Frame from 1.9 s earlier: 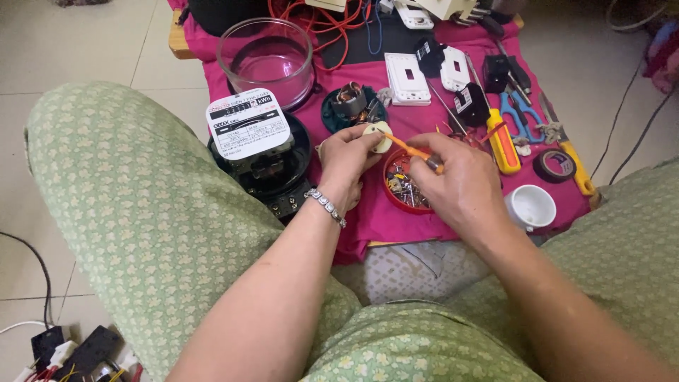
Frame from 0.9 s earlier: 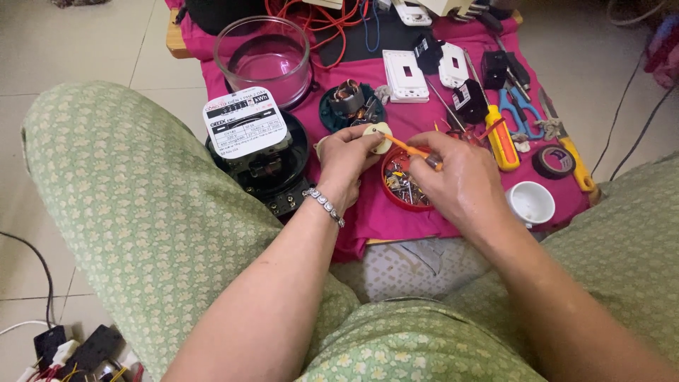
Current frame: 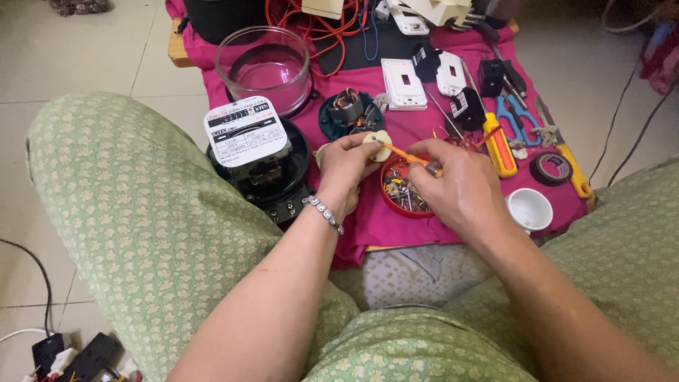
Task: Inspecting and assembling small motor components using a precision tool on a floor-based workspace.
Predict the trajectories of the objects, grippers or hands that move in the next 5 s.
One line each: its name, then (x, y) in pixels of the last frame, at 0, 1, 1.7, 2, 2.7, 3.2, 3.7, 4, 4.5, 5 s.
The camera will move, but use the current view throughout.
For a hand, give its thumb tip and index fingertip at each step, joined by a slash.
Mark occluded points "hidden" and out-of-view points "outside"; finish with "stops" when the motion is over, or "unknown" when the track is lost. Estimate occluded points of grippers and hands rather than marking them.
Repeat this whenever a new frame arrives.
thin orange screwdriver: (416, 160) (414, 160) (414, 164) (418, 165) (414, 167) (414, 164) (415, 164) (423, 176) (422, 174) (416, 164)
right hand: (415, 169)/(409, 154) (415, 168)/(409, 159) (415, 166)/(413, 175) (412, 179)/(417, 163) (417, 166)/(414, 183) (417, 166)/(414, 166) (415, 172)/(414, 165) (420, 165)/(415, 169) (421, 162)/(415, 166) (414, 174)/(409, 159)

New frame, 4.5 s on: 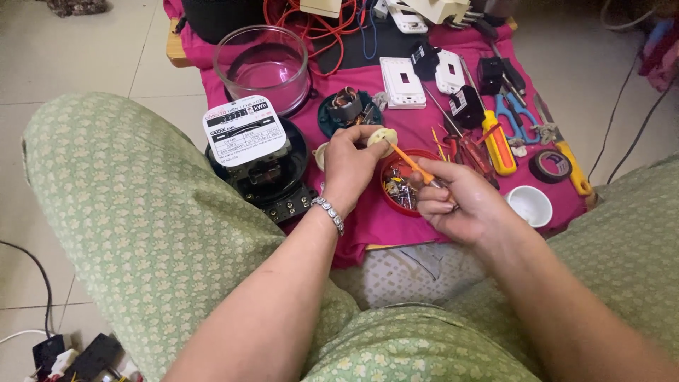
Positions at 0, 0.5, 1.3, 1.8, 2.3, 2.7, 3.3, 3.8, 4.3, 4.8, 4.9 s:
round cream plastic disc: (383, 140) (384, 139) (384, 140) (382, 137) (383, 139) (384, 140) (384, 140) (382, 140) (384, 141) (377, 132) (369, 128)
thin orange screwdriver: (421, 172) (415, 163) (421, 176) (410, 162) (419, 179) (422, 175) (410, 165) (418, 178) (419, 178) (415, 174) (415, 156)
left hand: (386, 148)/(381, 133) (388, 147)/(381, 131) (388, 148)/(382, 132) (388, 145)/(381, 129) (386, 149)/(381, 132) (388, 149)/(383, 131) (388, 148)/(382, 131) (386, 149)/(380, 131) (387, 148)/(382, 131) (382, 137)/(374, 122) (372, 128)/(361, 118)
right hand: (420, 161)/(414, 165) (413, 173)/(408, 157) (420, 161)/(406, 162) (410, 171)/(406, 166) (414, 162)/(404, 170) (421, 160)/(413, 165) (408, 171)/(403, 160) (415, 164)/(403, 161) (417, 161)/(405, 160) (408, 150)/(398, 158) (410, 150)/(403, 157)

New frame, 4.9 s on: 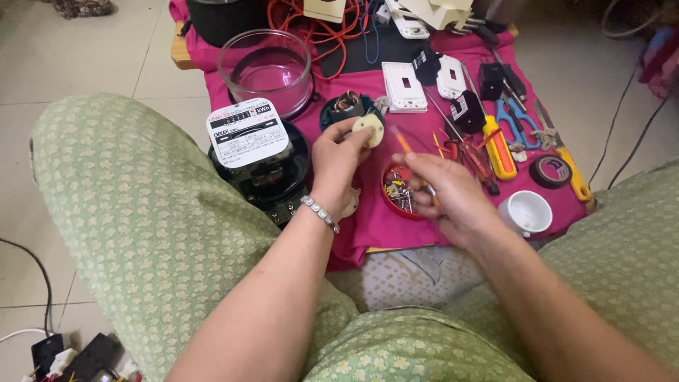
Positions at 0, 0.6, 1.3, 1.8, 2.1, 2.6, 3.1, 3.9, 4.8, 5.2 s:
round cream plastic disc: (368, 131) (394, 146) (404, 153) (402, 161) (399, 160) (374, 137) stops
thin orange screwdriver: (414, 159) (430, 158) (430, 149) (427, 149) (426, 149) (414, 163) (410, 166) (405, 162) stops
left hand: (371, 130)/(361, 121) (396, 141)/(385, 138) (404, 149)/(395, 145) (404, 155)/(394, 148) (400, 155)/(393, 146) (380, 135)/(370, 125) (383, 140)/(373, 127) stops
right hand: (409, 153)/(402, 160) (414, 144)/(417, 153) (416, 145)/(419, 150) (414, 151)/(415, 153) (413, 152)/(413, 152) (410, 177)/(406, 155) (404, 180)/(401, 159) (411, 166)/(405, 168) (406, 163)/(405, 166) (403, 164)/(403, 167)

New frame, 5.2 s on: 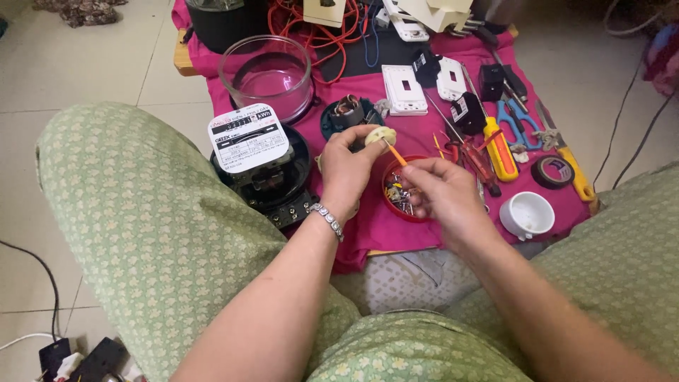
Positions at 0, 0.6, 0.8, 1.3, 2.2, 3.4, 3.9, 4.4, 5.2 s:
thin orange screwdriver: (406, 166) (407, 168) (414, 183) (417, 182) (415, 184) (407, 170) (417, 185) (415, 182) (428, 174)
right hand: (406, 167)/(406, 169) (407, 172)/(407, 169) (412, 168)/(406, 172) (419, 164)/(409, 172) (413, 168)/(405, 169) (411, 173)/(406, 167) (417, 169)/(405, 167) (413, 165)/(405, 168) (421, 153)/(420, 158)

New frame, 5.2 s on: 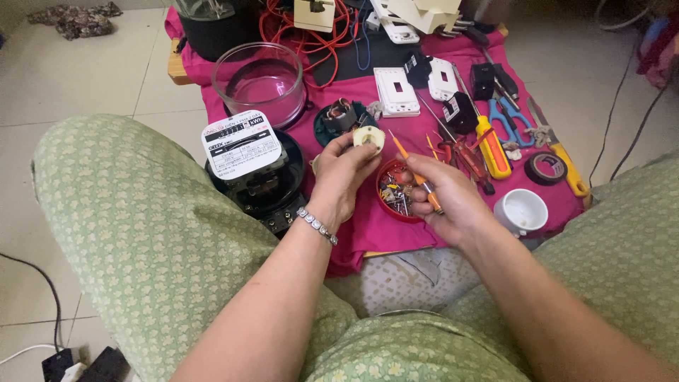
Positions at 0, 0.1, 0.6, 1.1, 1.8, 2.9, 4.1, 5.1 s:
round cream plastic disc: (368, 139) (368, 143) (367, 144) (354, 147) (354, 152) (358, 153) (381, 168) (386, 169)
thin orange screwdriver: (418, 176) (415, 178) (408, 172) (438, 156) (427, 166) (400, 144) stops
left hand: (376, 144)/(359, 134) (376, 146)/(358, 137) (369, 137)/(358, 135) (347, 133)/(343, 135) (353, 138)/(348, 141) (341, 136)/(339, 148) (377, 146)/(372, 152) (378, 147)/(375, 155)
right hand: (410, 156)/(410, 161) (407, 158)/(405, 162) (404, 166)/(399, 161) (434, 161)/(438, 151) (428, 174)/(431, 153) (385, 180)/(393, 178) (389, 159)/(389, 151) (390, 158)/(389, 149)

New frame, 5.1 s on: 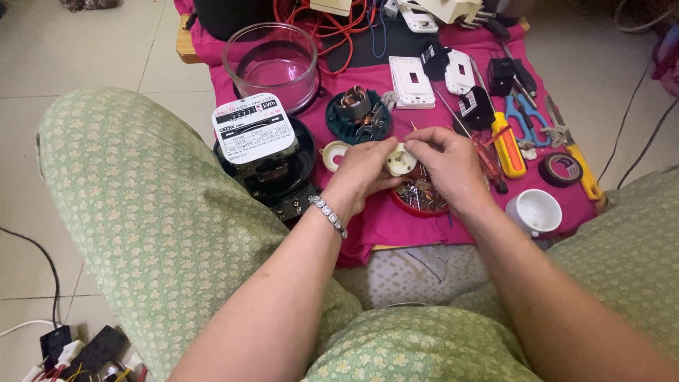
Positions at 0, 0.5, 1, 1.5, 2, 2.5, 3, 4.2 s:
round cream plastic disc: (401, 159) (400, 161) (396, 157) (386, 148) stops
thin orange screwdriver: (418, 134) (418, 134) (418, 134) (428, 161) (429, 161) (424, 169) stops
left hand: (395, 136)/(389, 145) (409, 158)/(401, 148) (402, 151)/(395, 143) (393, 144)/(384, 133) (389, 143)/(379, 131) (390, 144)/(379, 132) (393, 145)/(383, 133) (395, 146)/(388, 134)
right hand: (407, 148)/(405, 139) (407, 150)/(405, 143) (411, 142)/(410, 136) (431, 169)/(430, 151) (438, 169)/(422, 157) (420, 178)/(414, 161) stops

